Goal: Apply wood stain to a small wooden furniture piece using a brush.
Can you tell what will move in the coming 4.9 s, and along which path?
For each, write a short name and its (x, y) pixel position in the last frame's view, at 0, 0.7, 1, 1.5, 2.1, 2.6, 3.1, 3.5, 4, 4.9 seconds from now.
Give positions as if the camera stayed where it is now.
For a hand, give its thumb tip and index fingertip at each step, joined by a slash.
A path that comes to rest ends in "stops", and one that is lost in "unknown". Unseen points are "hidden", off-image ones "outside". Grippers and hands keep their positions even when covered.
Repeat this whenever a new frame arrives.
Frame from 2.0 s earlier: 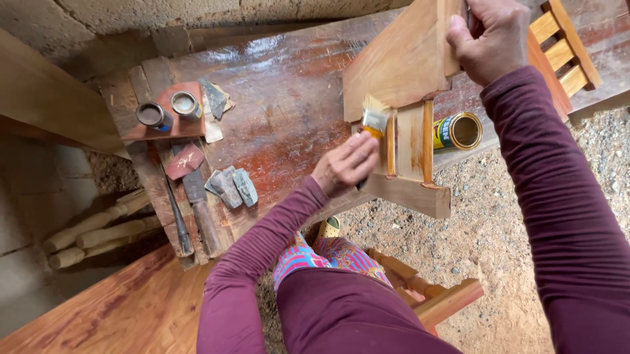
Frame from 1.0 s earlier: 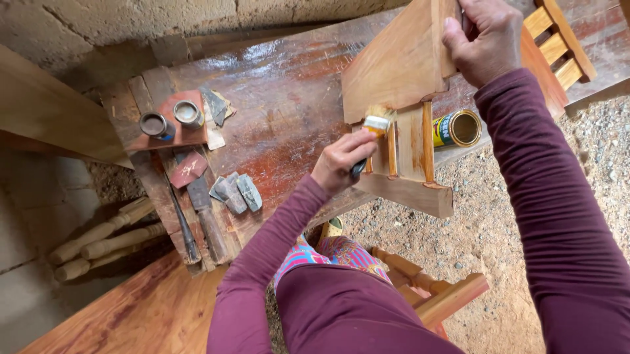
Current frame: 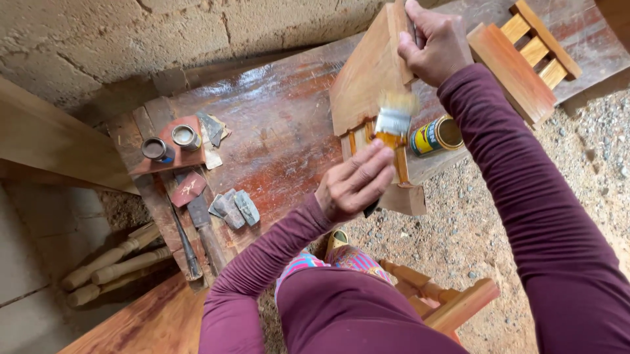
paintbrush with yellow and black handle: (389, 140) (359, 142) (365, 140) (375, 146) (350, 157) (367, 160) (384, 163) (388, 165) (377, 123) (390, 170)
larger slatted wooden furniture piece: (375, 110) (375, 110) (373, 111) (367, 118) (388, 113) (390, 118) (398, 119) (399, 123) (430, 92) (386, 126)
left hand: (378, 172)/(386, 163) (361, 173)/(369, 158) (361, 172)/(371, 157) (363, 173)/(369, 159) (347, 172)/(348, 159) (366, 172)/(365, 162) (376, 180)/(381, 169) (382, 187)/(390, 171) (377, 140)/(377, 128) (384, 191)/(391, 179)
right hand: (402, 39)/(409, 4) (397, 41)/(403, 6) (398, 39)/(404, 5) (391, 42)/(392, 23) (430, 38)/(429, 21) (431, 43)/(431, 28) (512, 124)/(493, 141) (411, 200)/(429, 190) (473, 105)/(485, 115) (385, 84)/(399, 80)

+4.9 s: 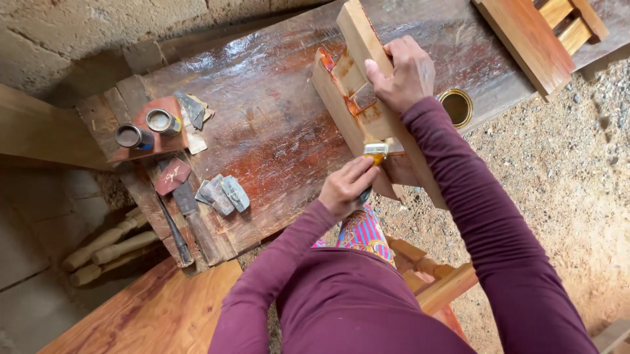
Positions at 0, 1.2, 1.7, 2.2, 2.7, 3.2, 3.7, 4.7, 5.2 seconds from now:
paintbrush with yellow and black handle: (374, 160) (386, 198) (392, 186) (411, 211) (406, 226) (383, 212) (350, 168) (297, 35) (505, 52)
larger slatted wooden furniture piece: (372, 110) (377, 115) (399, 124) (404, 136) (401, 142) (394, 143) (372, 128) (370, 99) (377, 109)
left hand: (368, 183)/(374, 171) (375, 213)/(387, 210) (382, 205)/(395, 204) (406, 222)/(417, 216) (401, 232)/(411, 225) (379, 222)/(373, 214) (351, 179)/(346, 172) (295, 53)/(288, 43) (503, 51)/(516, 39)
right hand: (370, 64)/(387, 58) (434, 183)/(446, 162) (449, 196)/(460, 169) (450, 204)/(467, 182) (450, 203)/(463, 187) (456, 205)/(468, 190) (429, 204)/(443, 193) (428, 203)/(441, 191) (435, 201)/(452, 190)

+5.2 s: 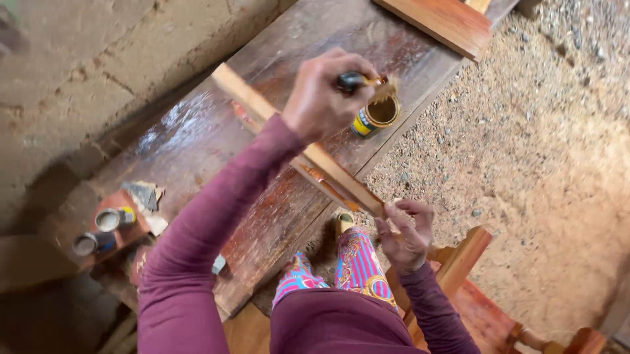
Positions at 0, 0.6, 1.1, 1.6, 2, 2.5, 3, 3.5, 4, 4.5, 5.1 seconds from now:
paintbrush with yellow and black handle: (368, 84) (392, 108) (382, 108) (396, 93) (398, 89) (396, 83) (398, 82) (396, 52) (239, 128) (287, 173) (260, 149)
larger slatted wooden furniture piece: (300, 149) (338, 139) (344, 141) (343, 137) (343, 134) (348, 134) (348, 135) (349, 126) (329, 144) (323, 148) (325, 138)
left hand: (368, 82)/(371, 71) (388, 107)/(396, 99) (377, 111)/(383, 108) (400, 83)/(390, 86) (401, 76)/(394, 81) (399, 73)/(394, 75) (401, 70)/(391, 71) (388, 31)/(384, 39) (209, 143)/(222, 140) (280, 181)/(280, 176) (271, 160)/(261, 154)
right hand: (379, 218)/(389, 205) (381, 231)/(396, 210) (383, 226)/(398, 208) (389, 220)/(402, 206) (391, 215)/(403, 203) (396, 212)/(408, 206) (397, 212)/(409, 206) (413, 211)/(405, 183) (396, 187)/(380, 156) (379, 169)/(378, 135) (387, 162)/(385, 126)

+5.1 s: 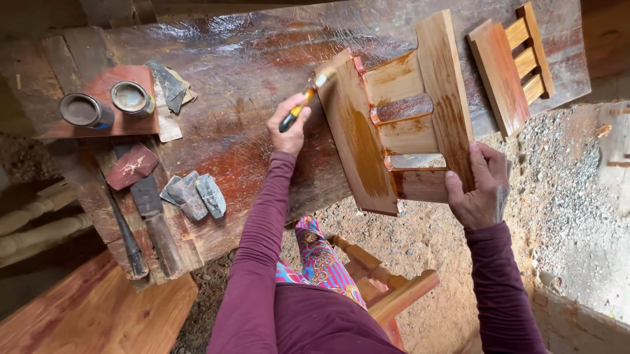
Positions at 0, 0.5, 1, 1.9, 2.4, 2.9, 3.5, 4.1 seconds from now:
paintbrush with yellow and black handle: (307, 96) (345, 183) (358, 176) (375, 222) (323, 100) (353, 136) (337, 111) (325, 101)
left hand: (312, 113)/(306, 101) (337, 192)/(344, 183) (357, 189)/(358, 179) (370, 234)/(373, 233) (327, 110)/(324, 102) (351, 151)/(350, 142) (340, 126)/(336, 116) (334, 117)/(332, 104)

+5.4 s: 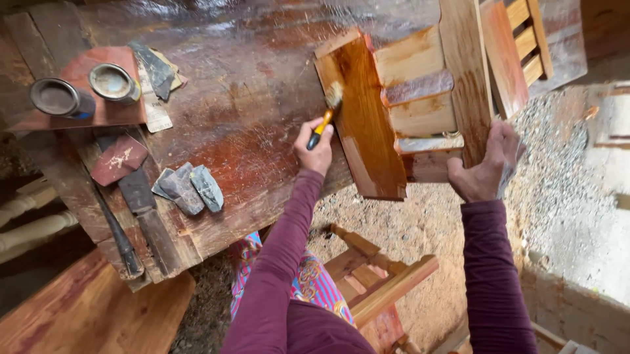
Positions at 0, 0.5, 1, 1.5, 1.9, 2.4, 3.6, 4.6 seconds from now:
paintbrush with yellow and black handle: (326, 117) (305, 68) (342, 190) (341, 162) (346, 189) (357, 215) (325, 123) (388, 241)
left hand: (327, 128)/(321, 121) (305, 73)/(301, 70) (345, 197)/(347, 191) (345, 173)/(342, 164) (344, 196)/(346, 196) (355, 222)/(357, 216) (326, 128)/(325, 126) (381, 251)/(392, 246)

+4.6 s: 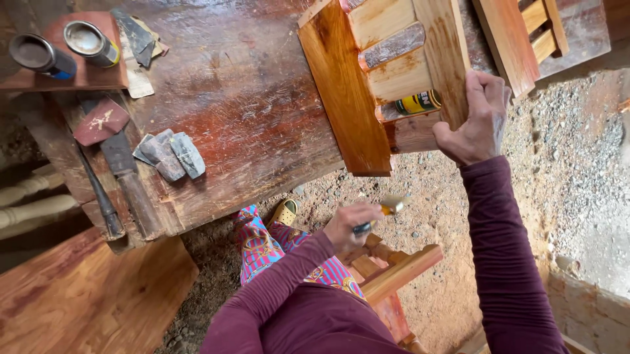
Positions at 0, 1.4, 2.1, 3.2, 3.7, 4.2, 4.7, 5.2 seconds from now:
paintbrush with yellow and black handle: (379, 213) (310, 73) (288, 35) (328, 24) (333, 8) (343, 20) (362, 42) (380, 44)
larger slatted wooden furniture piece: (390, 67) (377, 52) (369, 53) (373, 46) (368, 48) (370, 42) (372, 43) (378, 37)
left hand: (373, 225)/(383, 218) (309, 82)/(308, 73) (289, 42)/(284, 35) (314, 30)/(313, 28) (321, 20)/(319, 13) (337, 26)/(335, 21) (366, 59)/(359, 45) (368, 83)/(376, 67)
right hand: (447, 121)/(468, 74) (439, 111)/(452, 57) (432, 109)/(450, 59) (428, 115)/(450, 61) (426, 112)/(449, 59) (423, 112)/(446, 61) (422, 111)/(446, 59) (426, 109)/(453, 55)

